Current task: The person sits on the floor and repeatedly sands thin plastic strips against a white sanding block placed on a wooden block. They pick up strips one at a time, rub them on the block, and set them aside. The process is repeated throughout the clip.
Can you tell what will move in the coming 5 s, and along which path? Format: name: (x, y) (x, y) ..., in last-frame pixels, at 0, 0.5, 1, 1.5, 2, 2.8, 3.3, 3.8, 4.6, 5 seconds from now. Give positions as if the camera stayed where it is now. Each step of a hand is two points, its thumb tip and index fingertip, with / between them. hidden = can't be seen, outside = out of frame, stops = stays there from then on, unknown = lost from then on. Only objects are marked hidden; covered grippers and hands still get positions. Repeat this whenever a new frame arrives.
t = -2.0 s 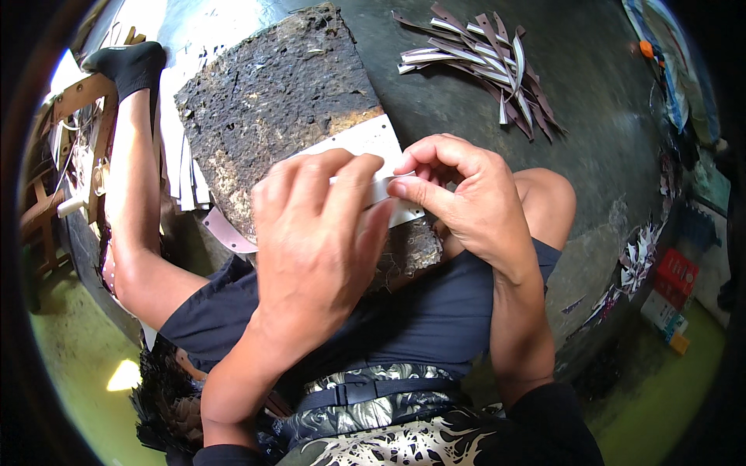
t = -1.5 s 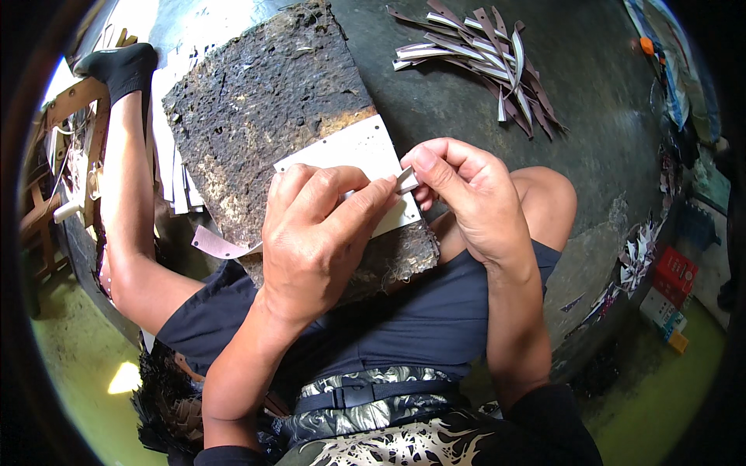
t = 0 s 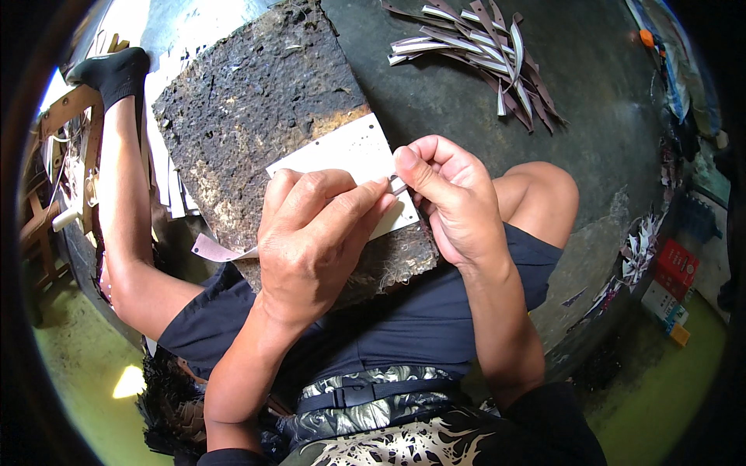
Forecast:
brown and white thin strip: (394, 186) (394, 186) (396, 186) (398, 187) (401, 185) (407, 177) (427, 164) (420, 166) (495, 62) (498, 58)
brown and white thin strip: hidden hidden hidden hidden hidden hidden hidden hidden (188, 128) (166, 133)
left hand: (377, 205)/(376, 185) (378, 211)/(377, 187) (379, 211)/(380, 187) (377, 210)/(381, 188) (379, 211)/(381, 188) (378, 210)/(380, 190) (379, 208)/(379, 188) (377, 211)/(380, 189) (179, 111)/(169, 113) (154, 111)/(154, 107)
right hand: (402, 148)/(400, 158) (407, 143)/(406, 154) (412, 138)/(413, 149) (408, 138)/(412, 148) (405, 135)/(413, 147) (427, 121)/(440, 131) (479, 106)/(465, 97) (418, 151)/(453, 109) (503, 77)/(532, 56) (476, 107)/(486, 78)

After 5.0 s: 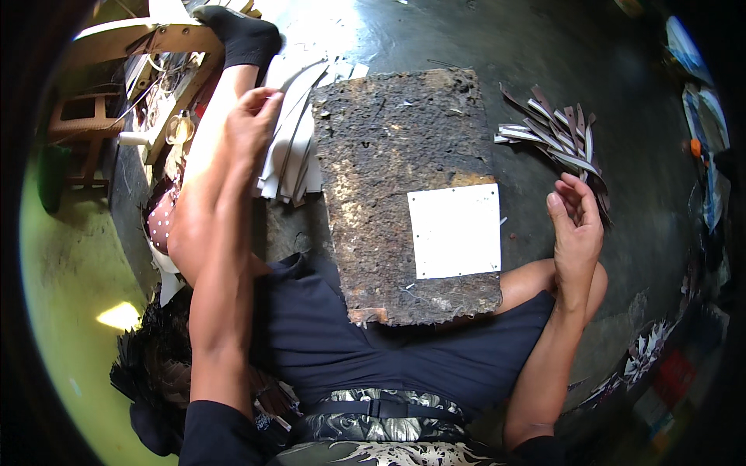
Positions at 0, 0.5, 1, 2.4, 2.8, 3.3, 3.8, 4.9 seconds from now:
brown and white thin strip: (283, 116) (446, 249) (409, 253) (479, 241) (482, 240) (482, 242) (482, 242) (487, 236)
left hand: (281, 92)/(280, 88) (437, 249)/(438, 224) (470, 250)/(484, 230) (465, 251)/(477, 233) (464, 253)/(478, 235) stops
right hand: (551, 196)/(563, 175) (487, 241)/(489, 229) (497, 229)/(491, 222) (495, 217)/(489, 225) (499, 211)/(493, 219) (497, 209)/(495, 216) (495, 202)/(494, 213) (506, 196)/(511, 210)

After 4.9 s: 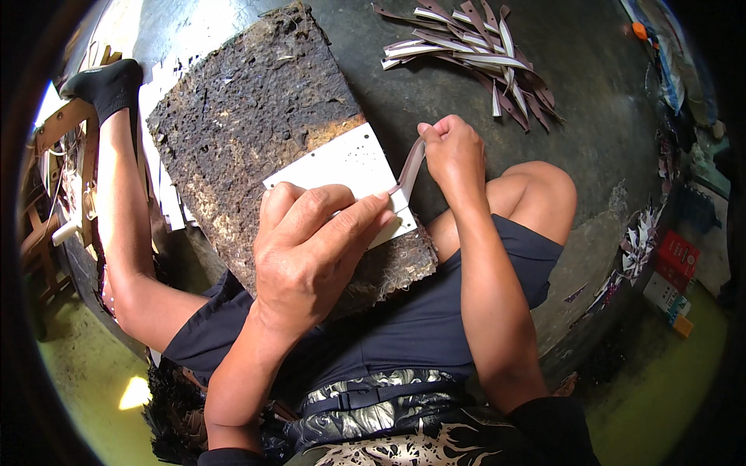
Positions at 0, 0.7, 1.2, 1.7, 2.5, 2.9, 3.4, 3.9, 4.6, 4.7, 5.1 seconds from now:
brown and white thin strip: (407, 181) (438, 158) (431, 164) (435, 136) (252, 259) (342, 206) (390, 192) stops
left hand: (373, 221)/(379, 199) (374, 219)/(377, 200) (377, 220)/(383, 197) (409, 239)/(405, 157) (369, 211)/(372, 184) (370, 217)/(381, 187) (368, 216)/(380, 188) (373, 214)/(377, 190) stops
right hand: (423, 124)/(435, 137) (413, 162)/(446, 107) (410, 160)/(436, 123) (408, 211)/(417, 132) (391, 184)/(389, 177) (393, 171)/(387, 174) (394, 169)/(389, 176) (388, 160)/(384, 171) (399, 152)/(392, 163) (398, 151)/(393, 161) (399, 148)/(397, 158)

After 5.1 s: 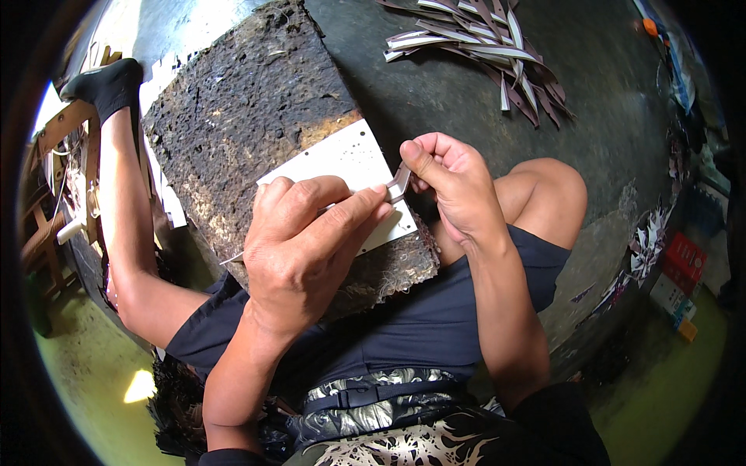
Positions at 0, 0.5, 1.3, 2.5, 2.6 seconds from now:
brown and white thin strip: (395, 189) (397, 188) (401, 178) (413, 171) (413, 171)
right hand: (401, 143)/(400, 154) (398, 140)/(403, 150) (410, 127)/(424, 137) (405, 149)/(438, 108) (405, 150)/(438, 110)

